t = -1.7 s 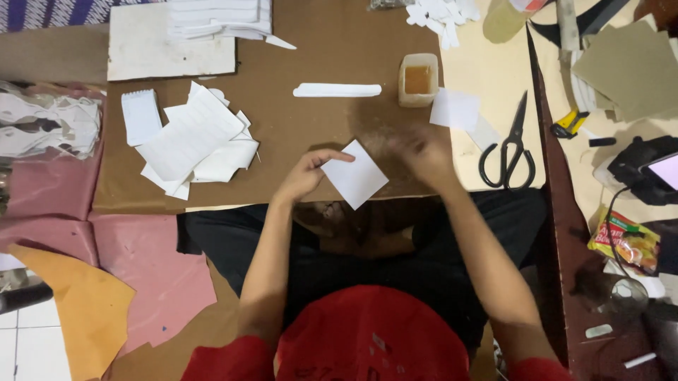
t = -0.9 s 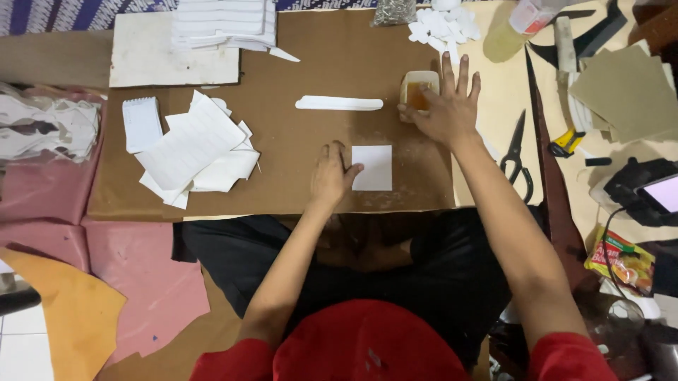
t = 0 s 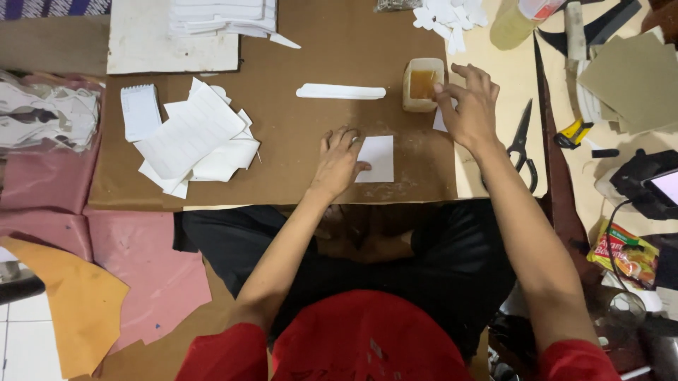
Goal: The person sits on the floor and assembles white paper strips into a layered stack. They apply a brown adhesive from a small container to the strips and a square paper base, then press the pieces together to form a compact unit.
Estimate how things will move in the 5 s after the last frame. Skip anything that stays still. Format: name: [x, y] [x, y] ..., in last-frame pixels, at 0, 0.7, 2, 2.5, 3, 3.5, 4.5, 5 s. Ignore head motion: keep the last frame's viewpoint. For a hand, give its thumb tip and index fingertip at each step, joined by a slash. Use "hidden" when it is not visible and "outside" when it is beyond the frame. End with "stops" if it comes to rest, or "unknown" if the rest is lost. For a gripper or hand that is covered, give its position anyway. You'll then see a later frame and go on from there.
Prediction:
left hand: [367, 167]/[362, 137] [355, 152]/[359, 139] [374, 176]/[366, 143] [374, 176]/[365, 143] [374, 175]/[364, 142] [354, 170]/[354, 146] stops
right hand: [437, 90]/[438, 95] [440, 93]/[441, 95] [385, 166]/[375, 147] [390, 159]/[382, 146] [394, 160]/[380, 149] [393, 168]/[377, 158] [388, 174]/[374, 158] [391, 195]/[379, 180]

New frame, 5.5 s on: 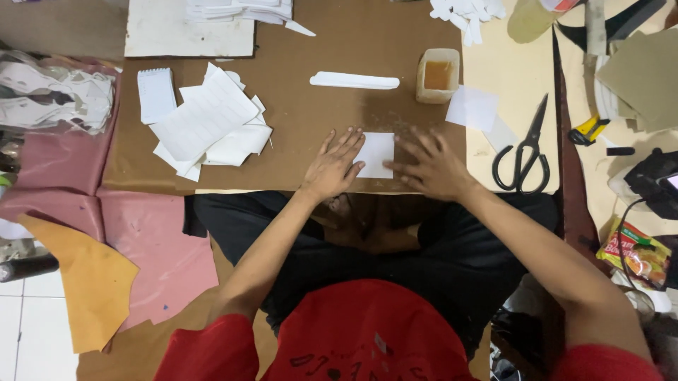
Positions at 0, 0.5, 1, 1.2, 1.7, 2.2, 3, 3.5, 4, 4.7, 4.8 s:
left hand: [364, 164]/[365, 137] [364, 163]/[365, 136] [355, 158]/[364, 139] [337, 151]/[349, 130] [336, 151]/[347, 139] [335, 145]/[351, 137] stops
right hand: [399, 180]/[389, 165] [397, 155]/[391, 138] [421, 124]/[429, 106] [425, 88]/[440, 71] [443, 76]/[447, 76] [381, 140]/[392, 136] [373, 152]/[365, 138] [377, 165]/[362, 152] [372, 182]/[357, 164] [371, 153]/[363, 136] [375, 151]/[366, 132]

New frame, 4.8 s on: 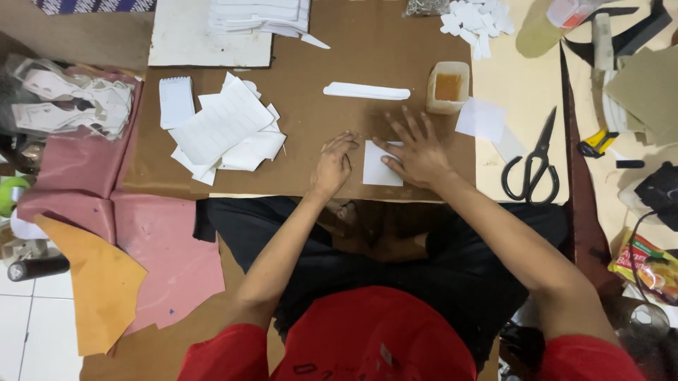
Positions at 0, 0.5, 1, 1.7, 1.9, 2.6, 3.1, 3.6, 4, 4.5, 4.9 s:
right hand: [383, 160]/[375, 141] [407, 132]/[411, 118] [433, 83]/[446, 88] [428, 119]/[439, 120] [384, 162]/[386, 141] [383, 169]/[391, 146] [388, 167]/[382, 148] [394, 184]/[383, 171] [389, 199]/[379, 174] [391, 201]/[384, 176] [383, 200]/[379, 174]

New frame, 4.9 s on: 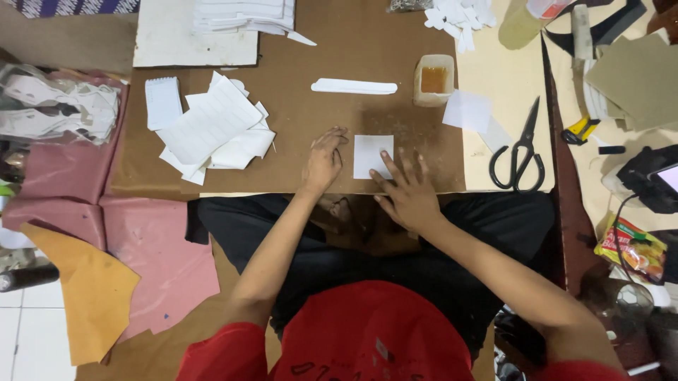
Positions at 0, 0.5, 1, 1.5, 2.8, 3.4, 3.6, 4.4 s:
white paper strip: hidden hidden hidden hidden [353, 90] [355, 90] [400, 118] [386, 155]
left hand: [334, 148]/[349, 140] [334, 148]/[349, 142] [333, 147]/[348, 141] [334, 148]/[349, 141] [348, 98]/[350, 80] [361, 100]/[362, 89] [379, 128]/[382, 112] [358, 159]/[363, 156]
right hand: [374, 196]/[370, 170] [381, 176]/[380, 151] [391, 191]/[385, 167] [371, 186]/[368, 162] [438, 165]/[448, 140] [463, 155]/[484, 125] [466, 145]/[509, 109] [400, 158]/[412, 114]

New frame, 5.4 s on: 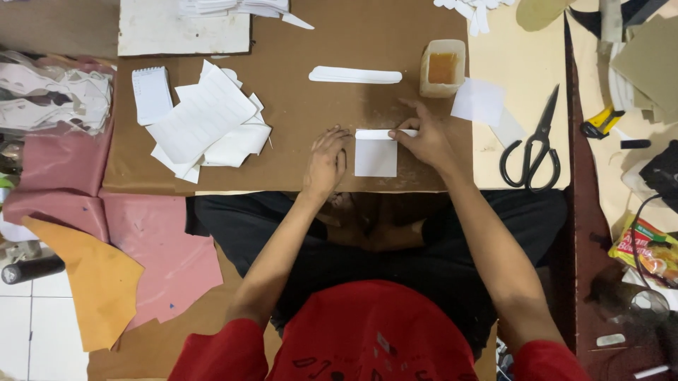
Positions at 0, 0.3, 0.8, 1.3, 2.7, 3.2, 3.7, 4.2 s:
white paper strip: hidden hidden hidden hidden hidden hidden [357, 76] [400, 150]
left hand: [340, 149]/[353, 137] [342, 148]/[356, 135] [345, 150]/[359, 137] [344, 149]/[358, 137] [345, 146]/[358, 138] [334, 111]/[340, 104] [351, 82]/[352, 72] [394, 160]/[401, 147]
right hand: [391, 134]/[403, 103] [392, 135]/[402, 102] [389, 135]/[401, 104] [404, 137]/[412, 107] [384, 135]/[404, 89] [403, 130]/[416, 96] [429, 144]/[440, 119] [383, 150]/[413, 115]

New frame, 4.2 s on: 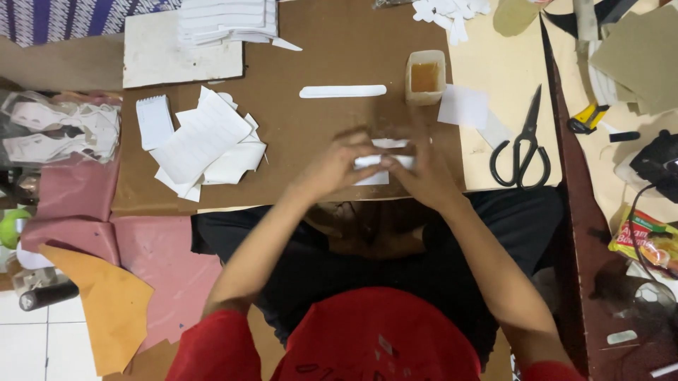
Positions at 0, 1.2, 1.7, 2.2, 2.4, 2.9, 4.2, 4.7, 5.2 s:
white paper strip: hidden hidden hidden hidden hidden hidden hidden [340, 88] [343, 69]
left hand: [379, 172]/[385, 158] [343, 159]/[343, 153] [329, 166]/[340, 159] [337, 171]/[349, 159] [336, 172]/[349, 162] [336, 171]/[349, 164] [337, 165]/[345, 163] [353, 97]/[358, 79] [349, 79]/[340, 74]
right hand: [366, 162]/[394, 128] [379, 155]/[386, 126] [382, 155]/[389, 125] [380, 154]/[387, 124] [383, 155]/[388, 127] [385, 156]/[392, 127] [374, 152]/[395, 111] [403, 142]/[417, 120] [411, 148]/[436, 116]

